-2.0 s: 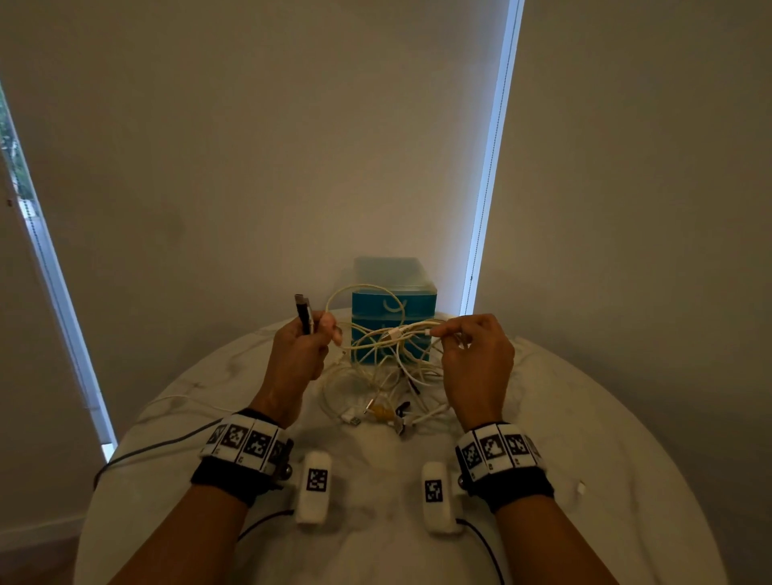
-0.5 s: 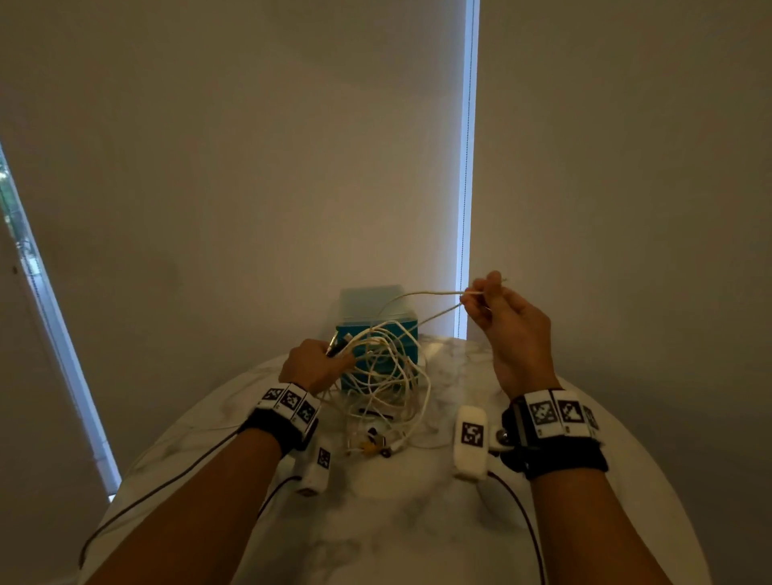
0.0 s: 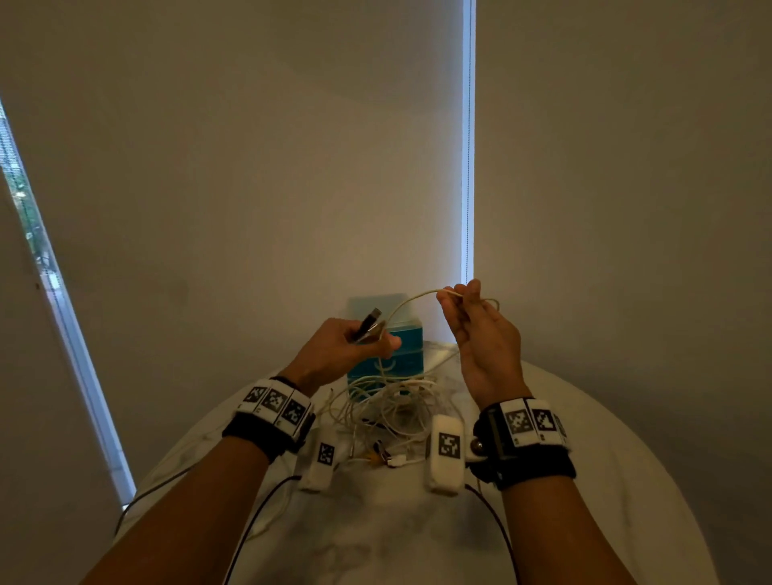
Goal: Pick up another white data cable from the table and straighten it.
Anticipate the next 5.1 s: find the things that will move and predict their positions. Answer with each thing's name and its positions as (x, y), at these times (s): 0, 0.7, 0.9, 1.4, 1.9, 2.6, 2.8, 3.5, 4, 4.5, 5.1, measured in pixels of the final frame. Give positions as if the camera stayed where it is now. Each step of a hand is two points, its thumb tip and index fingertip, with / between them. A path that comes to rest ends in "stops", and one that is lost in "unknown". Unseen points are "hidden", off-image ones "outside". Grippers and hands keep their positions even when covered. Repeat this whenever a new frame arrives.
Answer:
black USB cable bunched with white cables: (365, 326) (287, 293) (276, 297) (269, 294) (314, 315) (189, 248) (164, 253) (296, 272) (259, 298) (187, 295) (239, 336)
white data cable: (416, 298) (356, 334) (338, 338) (332, 334) (384, 312) (315, 311) (308, 329) (375, 267) (336, 216) (237, 287) hidden
tangle of white cables with a yellow connector: (388, 413) (359, 442) stops
left hand: (395, 339)/(390, 350) (315, 277)/(322, 292) (308, 279)/(312, 294) (303, 274)/(310, 299) (297, 297)/(337, 320) (211, 238)/(237, 251) (182, 241)/(210, 259) (325, 268)/(334, 278) (296, 300)/(292, 305) (208, 301)/(206, 306) (221, 336)/(242, 356)
right hand: (477, 286)/(457, 289) (376, 357)/(374, 360) (358, 358)/(368, 346) (344, 373)/(327, 348) (366, 315)/(351, 335) (372, 366)/(382, 383) (378, 346)/(397, 372) (393, 316)/(405, 315) (380, 262)/(361, 290) (351, 290)/(351, 285) (327, 330)/(324, 331)

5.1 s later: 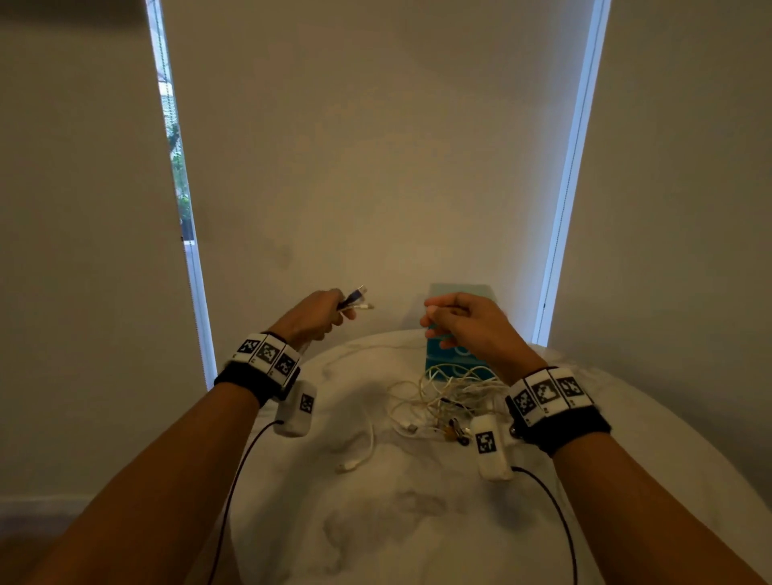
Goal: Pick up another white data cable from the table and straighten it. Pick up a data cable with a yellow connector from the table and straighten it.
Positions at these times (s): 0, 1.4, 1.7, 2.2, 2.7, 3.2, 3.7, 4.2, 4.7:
black USB cable bunched with white cables: (350, 300) (408, 363) (416, 372) (436, 380) (454, 397) (467, 385) (467, 401) (477, 405) (476, 393)
white data cable: (370, 444) (370, 444) (370, 444) (381, 356) (463, 367) (476, 377) (439, 368) (470, 387) (479, 342)
tangle of white cables with a yellow connector: (452, 402) (452, 402) (452, 402) (452, 402) (452, 402) (452, 402) (452, 402) (542, 403) (542, 389)
left hand: (336, 298)/(350, 318) (296, 375)/(316, 376) (365, 417)/(383, 413) (378, 372)/(372, 363) (452, 365)/(436, 373) (441, 383)/(416, 396) (397, 338)/(395, 338) (450, 384)/(459, 374) (466, 316)/(463, 330)
right hand: (433, 306)/(428, 306) (409, 339)/(394, 368) (419, 347)/(400, 373) (449, 361)/(427, 373) (469, 357)/(449, 361) (504, 357)/(460, 365) (503, 347)/(484, 374) (489, 359)/(474, 360) (463, 360)/(450, 365)

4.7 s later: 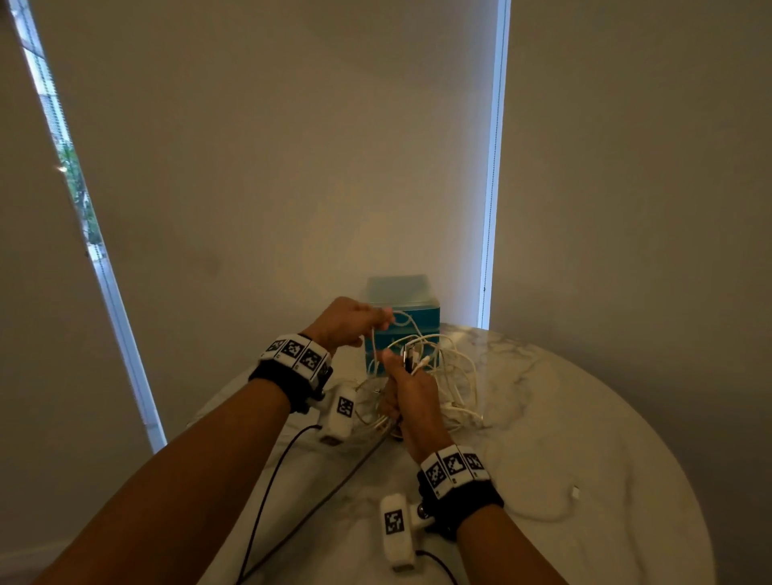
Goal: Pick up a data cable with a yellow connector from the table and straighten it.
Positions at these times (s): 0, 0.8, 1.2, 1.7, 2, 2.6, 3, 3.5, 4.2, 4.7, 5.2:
black USB cable bunched with white cables: (405, 386) (419, 391) (418, 386) (428, 391) (425, 393) (425, 389) (421, 384) (438, 385) (378, 357) (391, 384) (367, 401)
white data cable: (376, 338) (386, 395) (380, 347) (361, 307) (389, 415) (390, 340) (368, 348) (368, 319) hidden hidden hidden
tangle of white cables with a yellow connector: (434, 380) (419, 387) (426, 386) (401, 395) (406, 395) (409, 385) (395, 396) (398, 396) (377, 411) (386, 403) (412, 394)
left hand: (390, 309)/(389, 324) (375, 379)/(391, 387) (404, 318)/(389, 332) (389, 259)/(393, 263) (407, 390)/(413, 394) (395, 292)/(388, 304) (372, 314)/(374, 325) (322, 285)/(329, 293) (357, 374)/(355, 323) (233, 408)/(234, 420) (236, 396)/(257, 385)
right hand: (390, 354)/(378, 361) (412, 348)/(406, 356) (402, 343)/(400, 339) (422, 350)/(408, 363) (419, 345)/(406, 346) (414, 347)/(399, 357) (411, 344)/(400, 346) (417, 354)/(415, 361) (373, 315)/(385, 342) (401, 342)/(408, 363) (364, 359)/(364, 396)

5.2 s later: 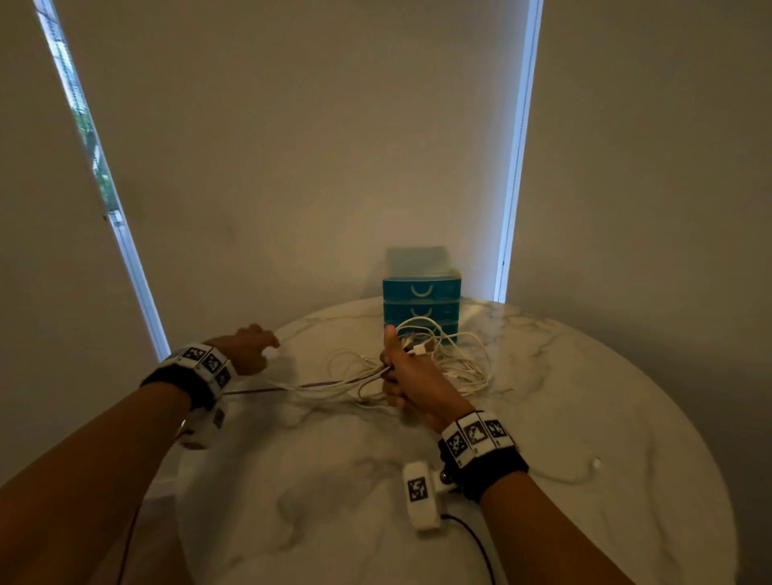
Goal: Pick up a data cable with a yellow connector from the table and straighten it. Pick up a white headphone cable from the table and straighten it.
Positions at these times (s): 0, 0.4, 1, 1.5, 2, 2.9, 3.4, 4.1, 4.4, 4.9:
black USB cable bunched with white cables: (392, 368) (396, 372) (395, 363) (399, 363) (397, 362) (412, 355) (404, 330) (355, 327) (358, 329) (318, 319)
white data cable: hidden hidden hidden hidden hidden hidden hidden (380, 390) (380, 390) (357, 391)
tangle of white cables with a yellow connector: (437, 362) (449, 364) (449, 364) (449, 364) (449, 364) (449, 364) (449, 364) (427, 353) (414, 363) (392, 353)
left hand: (259, 360)/(279, 351) (453, 355)/(445, 337) (416, 349)/(412, 341) (411, 346)/(411, 346) (412, 340)/(407, 337) (435, 332)/(418, 329) (421, 315)/(416, 333) (364, 299)/(360, 319) (370, 305)/(364, 322) (310, 287)/(322, 310)
right hand: (390, 327)/(389, 363) (384, 352)/(387, 371) (372, 354)/(382, 369) (389, 367)/(387, 376) (382, 355)/(386, 369) (392, 344)/(390, 363) (393, 350)/(387, 345) (426, 347)/(424, 335) (443, 335)/(441, 337) (362, 402)/(374, 392)

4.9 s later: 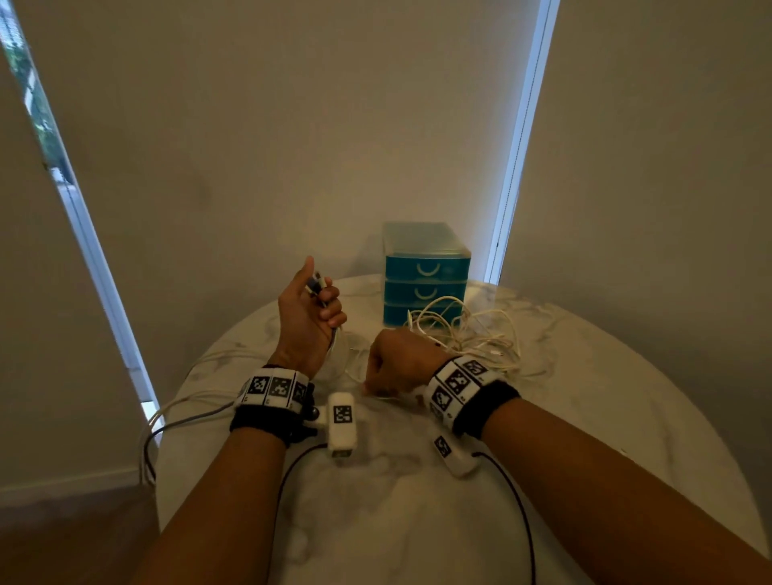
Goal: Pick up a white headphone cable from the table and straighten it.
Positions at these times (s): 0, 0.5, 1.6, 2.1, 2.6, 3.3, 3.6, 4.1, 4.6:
black USB cable bunched with white cables: (320, 296) (340, 286) (354, 279) (324, 276) (282, 281) (335, 294) (324, 292) (275, 293) (269, 296)
white data cable: (359, 376) (423, 271) (395, 311) (368, 287) (361, 282) (372, 275) (381, 280) (358, 281) (359, 274)
tangle of white cables with a yellow connector: (458, 340) (458, 340) (458, 340) (458, 340) (425, 337) (439, 323) (435, 338) (445, 337) (441, 337)
left hand: (311, 259)/(325, 285) (362, 275)/(356, 283) (363, 269)/(376, 285) (327, 257)/(345, 267) (284, 260)/(295, 266) (379, 274)/(381, 277) (367, 274)/(369, 274) (303, 261)/(304, 267) (292, 261)/(295, 261)
right hand: (366, 388)/(379, 378) (473, 277)/(469, 280) (384, 336)/(384, 330) (366, 317)/(365, 303) (423, 282)/(424, 290) (376, 261)/(376, 247) (387, 300)/(386, 291) (445, 290)/(439, 289) (427, 278)/(428, 279)

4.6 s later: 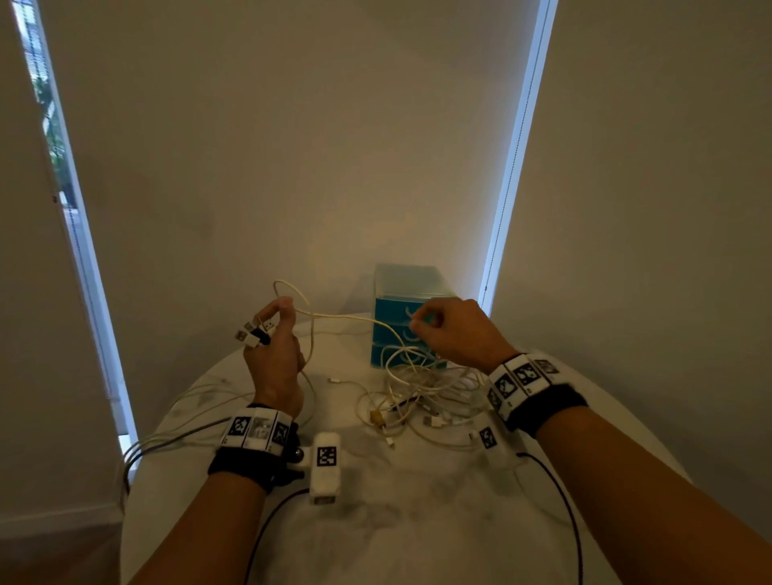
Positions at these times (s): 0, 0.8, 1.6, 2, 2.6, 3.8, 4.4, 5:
black USB cable bunched with white cables: (258, 335) (303, 329) (281, 328) (280, 328) (322, 334) (249, 316) (101, 227) (269, 286)
white data cable: (347, 317) (387, 226) (332, 326) (336, 319) (394, 286) (475, 250) (337, 221) (248, 370)
tangle of white cables with a yellow connector: (420, 388) (408, 362) (387, 391) (378, 392) (393, 377) (394, 398) (372, 409) (372, 409)
left hand: (283, 302)/(286, 303) (345, 311)/(343, 304) (317, 301)/(313, 304) (317, 298)/(321, 300) (370, 324)/(367, 317) (278, 315)/(280, 301) (151, 242)/(117, 211) (286, 311)/(293, 274)
right hand: (413, 323)/(415, 324) (411, 232)/(409, 235) (415, 374)/(409, 372) (351, 357)/(354, 340) (415, 292)/(409, 308) (537, 208)/(523, 209) (389, 202)/(385, 190) (325, 275)/(324, 278)

